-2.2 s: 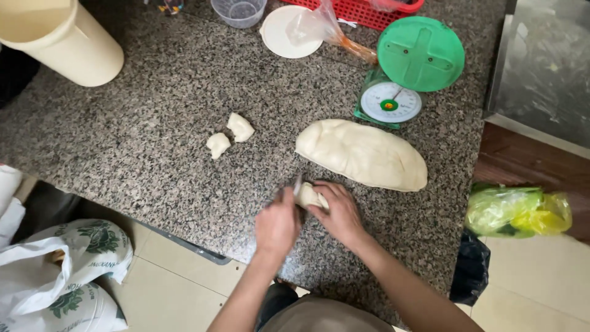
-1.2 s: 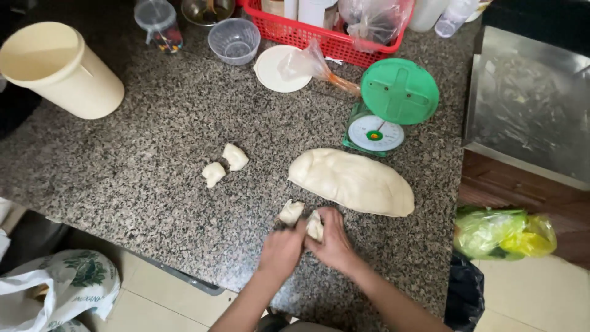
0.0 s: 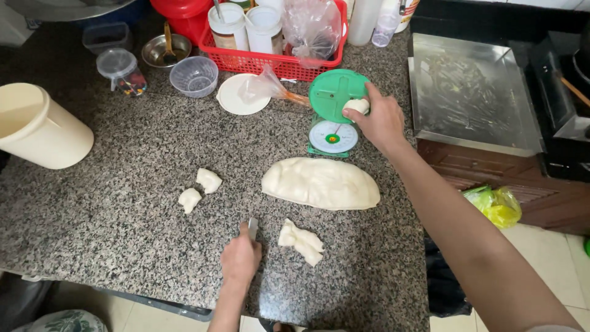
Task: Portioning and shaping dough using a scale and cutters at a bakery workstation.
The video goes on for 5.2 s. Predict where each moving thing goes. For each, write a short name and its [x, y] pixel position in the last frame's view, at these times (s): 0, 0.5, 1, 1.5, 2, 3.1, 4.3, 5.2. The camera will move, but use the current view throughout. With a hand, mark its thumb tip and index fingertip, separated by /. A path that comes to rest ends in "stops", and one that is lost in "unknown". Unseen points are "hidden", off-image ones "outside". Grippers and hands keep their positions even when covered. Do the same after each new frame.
white plastic dough scraper: [253, 228] [251, 228] [261, 249] [290, 246] [318, 243] [227, 274] [304, 226] [262, 234]
small dough portion: [301, 242] [301, 242] [301, 242] [301, 242] [301, 242] [301, 242] [284, 231] [307, 244]
small dough portion: [357, 107] [351, 109] [366, 111] [344, 241] [323, 270] [232, 158] stops
left hand: [252, 246]/[243, 228] [250, 246]/[243, 228] [259, 267]/[250, 250] [306, 263]/[309, 253] [318, 258]/[310, 238] [229, 286]/[218, 271] [298, 241]/[297, 229] [253, 256]/[250, 232]
right hand: [348, 114]/[368, 83] [361, 93]/[378, 73] [359, 112]/[366, 99] [344, 238]/[343, 230] [320, 276]/[321, 248] [242, 166]/[257, 139] [305, 254]/[298, 231] [275, 207]/[279, 188]

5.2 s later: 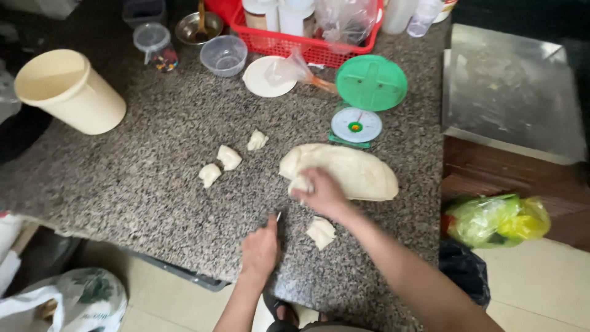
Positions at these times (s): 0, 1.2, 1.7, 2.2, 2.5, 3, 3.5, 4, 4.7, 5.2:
white plastic dough scraper: [278, 219] [282, 212] [260, 235] [257, 241] [265, 236] [288, 212] [310, 221] [301, 243] [279, 226] [277, 222]
small dough portion: [321, 232] [321, 232] [321, 232] [319, 229] [299, 227] [301, 220] [297, 219] [298, 219] [364, 99] [366, 98]
small dough portion: [301, 185] [379, 98] [258, 122] [239, 194] stops
left hand: [268, 239]/[267, 215] [274, 230]/[271, 209] [257, 254]/[249, 237] [257, 258]/[246, 240] [266, 253]/[259, 235] [287, 231]/[283, 215] [306, 246]/[304, 227] [286, 261]/[292, 239] [267, 243]/[268, 228] [266, 242]/[265, 221]
right hand: [294, 193]/[300, 174] [378, 96]/[392, 92] [273, 115]/[263, 107] [307, 245]/[322, 220] [294, 239]/[297, 219] [307, 232]/[310, 219] [312, 233]/[309, 225] [318, 232]/[332, 218] [363, 110]/[371, 80] [379, 94]/[397, 56]

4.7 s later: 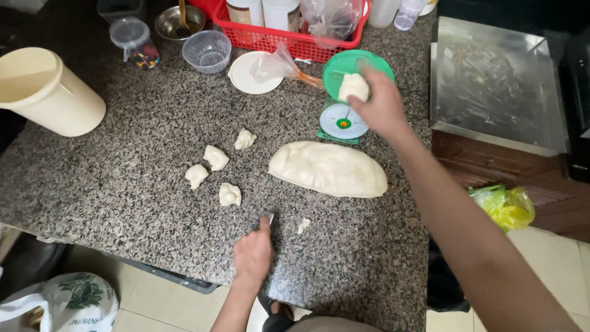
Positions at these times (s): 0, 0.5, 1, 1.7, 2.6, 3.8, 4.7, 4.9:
small dough portion: [353, 89] [355, 88] [355, 86] [238, 154] [161, 160] stops
left hand: [260, 239]/[260, 223] [259, 237]/[257, 216] [260, 236]/[255, 213] [253, 249]/[232, 229] [114, 269]/[113, 261] [170, 54]/[160, 33] [178, 4]/[182, 7] [160, 33]/[170, 41]
right hand: [353, 101]/[360, 69] [369, 84]/[385, 44] [363, 74]/[377, 54] [235, 150]/[226, 145] [154, 169]/[162, 143] [180, 62]/[169, 59] [208, 73]/[200, 73] [206, 68]/[199, 67]

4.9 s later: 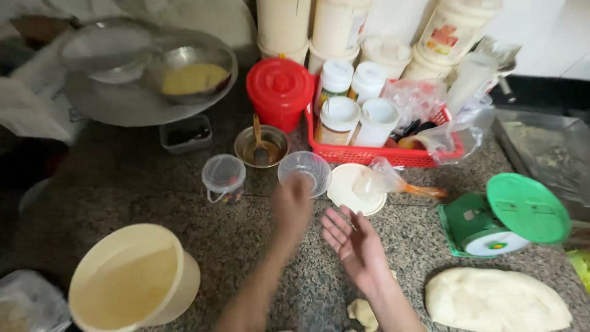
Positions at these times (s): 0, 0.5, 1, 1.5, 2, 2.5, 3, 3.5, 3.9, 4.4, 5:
cream plastic bucket: [134, 279] [134, 279] [134, 279] [134, 279] [111, 285] [91, 226] stops
small dough portion: outside outside outside outside outside outside [297, 317] outside [295, 319] outside [282, 285]
left hand: [305, 181]/[311, 186] [386, 252]/[382, 233] [376, 276]/[354, 254] outside [189, 297]/[191, 296] [291, 318]/[292, 300] [299, 311]/[297, 297] outside [323, 319]/[307, 323] outside [297, 280]/[293, 278]
right hand: [361, 212]/[341, 207] [403, 288]/[372, 286] outside [278, 301]/[273, 295] [333, 281]/[336, 278] outside outside outside stops

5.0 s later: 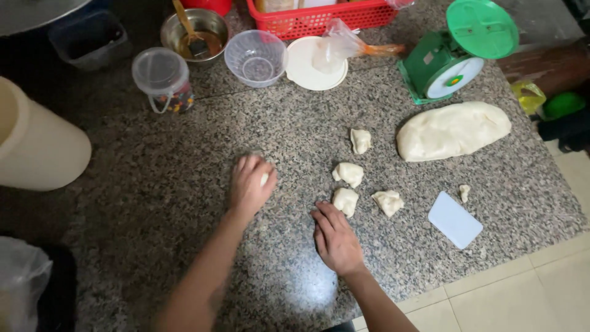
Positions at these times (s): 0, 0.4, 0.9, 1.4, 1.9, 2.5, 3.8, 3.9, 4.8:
small dough portion: [262, 179] [260, 187] [265, 177] [271, 198] [266, 213] [252, 186] [249, 218] [251, 219] [229, 105]
left hand: [274, 172]/[270, 171] [273, 183]/[267, 183] [276, 165]/[275, 169] [291, 187]/[286, 192] [288, 204]/[282, 208] [264, 177]/[257, 179] [278, 212]/[267, 201] [261, 220]/[259, 199] [246, 178]/[234, 152]
right hand: [316, 228]/[312, 212] [315, 228]/[312, 211] [315, 225]/[314, 208] [307, 200]/[316, 185] [306, 198]/[317, 179] [306, 199]/[317, 181] [310, 202]/[323, 182] [317, 201]/[332, 182] [333, 210]/[341, 202]

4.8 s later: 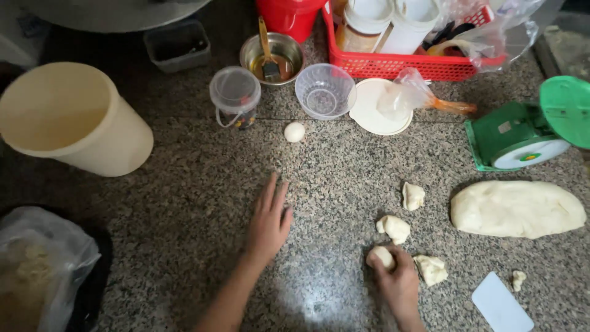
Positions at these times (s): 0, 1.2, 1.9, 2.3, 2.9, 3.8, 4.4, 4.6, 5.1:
small dough portion: [382, 258] [290, 205] [287, 244] [297, 246] [277, 216] [272, 216] [286, 229] [275, 243] [268, 234]
left hand: [291, 207]/[286, 180] [306, 201]/[295, 199] [305, 242]/[303, 244] [315, 238]/[310, 237] [291, 210]/[284, 211] [285, 209]/[278, 210] [304, 219]/[301, 224] [288, 237]/[289, 243] [281, 229]/[278, 226]
right hand: [372, 260]/[382, 253] [341, 248]/[340, 226] stops

